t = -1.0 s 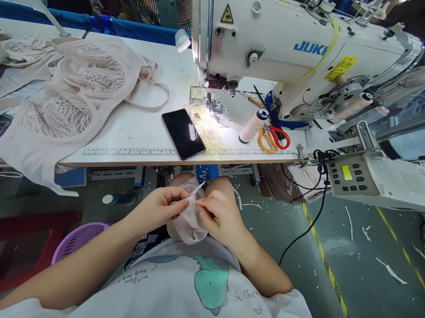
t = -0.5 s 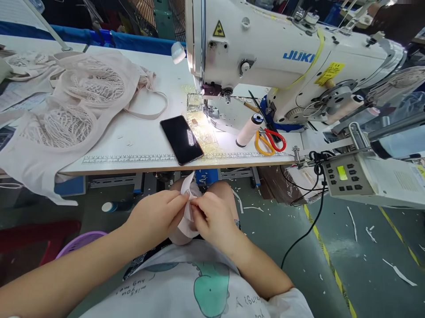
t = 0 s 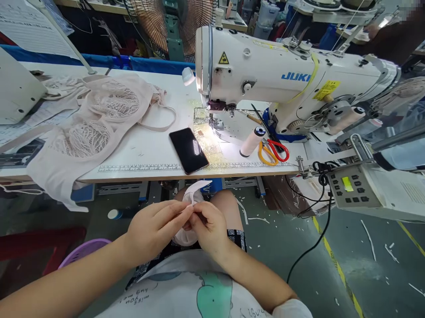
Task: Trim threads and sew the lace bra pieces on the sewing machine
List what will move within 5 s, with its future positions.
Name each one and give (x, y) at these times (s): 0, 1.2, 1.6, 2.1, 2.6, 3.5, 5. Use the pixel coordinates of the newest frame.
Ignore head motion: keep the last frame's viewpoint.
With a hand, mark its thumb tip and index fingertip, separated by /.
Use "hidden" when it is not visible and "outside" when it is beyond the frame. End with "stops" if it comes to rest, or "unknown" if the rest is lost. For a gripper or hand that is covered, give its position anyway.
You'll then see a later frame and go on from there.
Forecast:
pale pink lace bra: (187, 228) (182, 227) (183, 227) (186, 227) (194, 242) (197, 249) (196, 245)
left hand: (180, 220)/(193, 212) (176, 222)/(187, 219) (178, 223)/(188, 220) (179, 218)/(187, 218) (190, 219)/(190, 221) (197, 228)/(194, 233) (203, 229)/(197, 231)
right hand: (189, 213)/(185, 218) (188, 217)/(185, 218) (188, 216)/(191, 214) (191, 222)/(195, 204) (204, 203)/(199, 215) (205, 212)/(208, 217) (237, 190)/(236, 193)

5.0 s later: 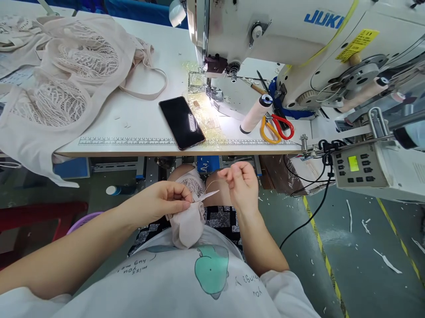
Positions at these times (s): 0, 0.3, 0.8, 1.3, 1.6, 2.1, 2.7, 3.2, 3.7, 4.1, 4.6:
pale pink lace bra: (188, 221) (192, 222) (194, 220) (180, 160) (183, 136) (183, 130) (184, 127) (184, 117) (180, 117) stops
left hand: (195, 206)/(189, 208) (195, 201)/(189, 203) (195, 204)/(187, 207) (197, 120)/(193, 124) (196, 96)/(192, 101) (194, 96)/(191, 102) (195, 96)/(190, 104) (186, 91)/(185, 96) (177, 97)/(181, 95) (178, 99)/(182, 98) (177, 101)/(179, 97)
right hand: (233, 167)/(232, 170) (197, 188)/(195, 192) (204, 186)/(201, 190) (205, 109)/(203, 113) (202, 95)/(204, 98) (202, 95)/(203, 99) (202, 93)/(202, 98) (200, 94)/(198, 101) (190, 106)/(190, 117) (199, 99)/(193, 103) (199, 98)/(192, 103)

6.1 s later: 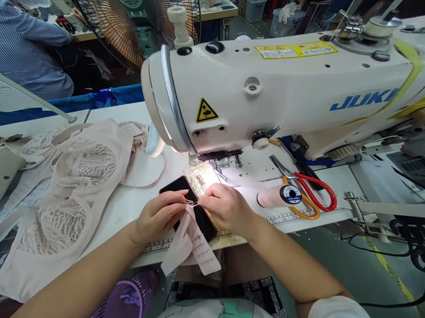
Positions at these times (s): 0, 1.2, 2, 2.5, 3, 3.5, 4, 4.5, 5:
pale pink lace bra: (187, 240) (165, 280) (166, 273) (165, 265) (168, 260) (170, 249) (168, 247) stops
left hand: (182, 210)/(184, 211) (174, 245)/(177, 249) (179, 229)/(181, 229) (177, 226)/(179, 225) (184, 204)/(181, 207) (182, 192)/(184, 195) (182, 193)/(181, 197) stops
right hand: (209, 203)/(199, 206) (189, 231)/(186, 235) (193, 224)/(190, 227) (188, 220)/(190, 219) (195, 204)/(193, 204) (193, 192)/(192, 191) (191, 195)/(189, 196) stops

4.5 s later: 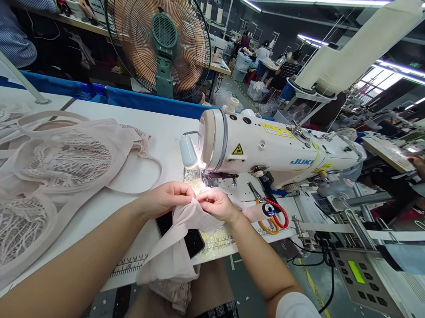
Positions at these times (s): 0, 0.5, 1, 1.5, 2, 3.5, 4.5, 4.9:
pale pink lace bra: (173, 250) (171, 251) (171, 251) (171, 252) (172, 253) (183, 248) stops
right hand: (197, 206)/(191, 205) (198, 205)/(192, 206) (198, 206)/(191, 206) (198, 207)/(191, 208) (196, 206)/(194, 206) (201, 206)/(200, 195) (222, 199)/(221, 201) (279, 207)/(279, 207)

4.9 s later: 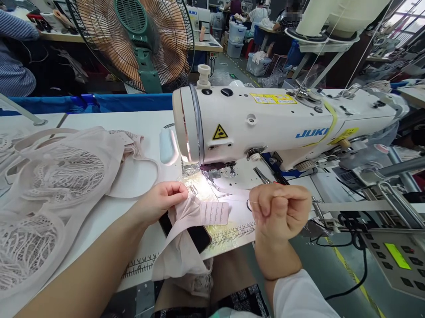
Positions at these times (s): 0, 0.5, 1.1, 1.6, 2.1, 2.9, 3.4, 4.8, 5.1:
pale pink lace bra: (183, 247) (184, 247) (182, 248) (182, 249) (183, 248) (192, 249) (192, 251) (188, 253) (188, 249)
left hand: (191, 196)/(184, 201) (192, 196)/(188, 204) (193, 198)/(190, 204) (192, 199)/(189, 205) (192, 198)/(189, 205) (193, 197)/(194, 196) (193, 201)/(193, 204) (189, 196)/(194, 197) (189, 197)/(195, 197)
right hand: (279, 199)/(278, 199) (206, 209)/(203, 212) (199, 206)/(192, 208) (200, 206)/(193, 210) (201, 205)/(196, 211) (199, 198)/(199, 202) (202, 200)/(199, 203) (201, 200)/(199, 205) (200, 200)/(196, 199)

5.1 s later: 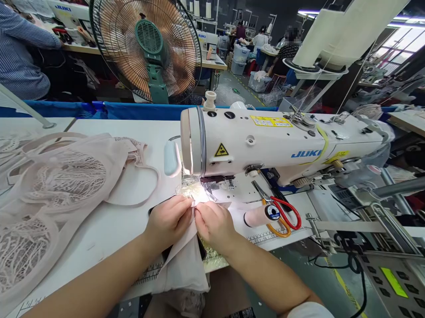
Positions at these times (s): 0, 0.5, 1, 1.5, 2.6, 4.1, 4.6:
left hand: (188, 208)/(194, 209) (187, 208)/(190, 213) (186, 209)/(187, 216) (187, 207)/(191, 208) (184, 208)/(183, 215) stops
right hand: (199, 212)/(195, 211) (198, 213)/(192, 208) (197, 213)/(192, 212) (198, 210)/(193, 210) (197, 211)/(191, 210) (206, 207)/(205, 214) (199, 215)/(192, 216)

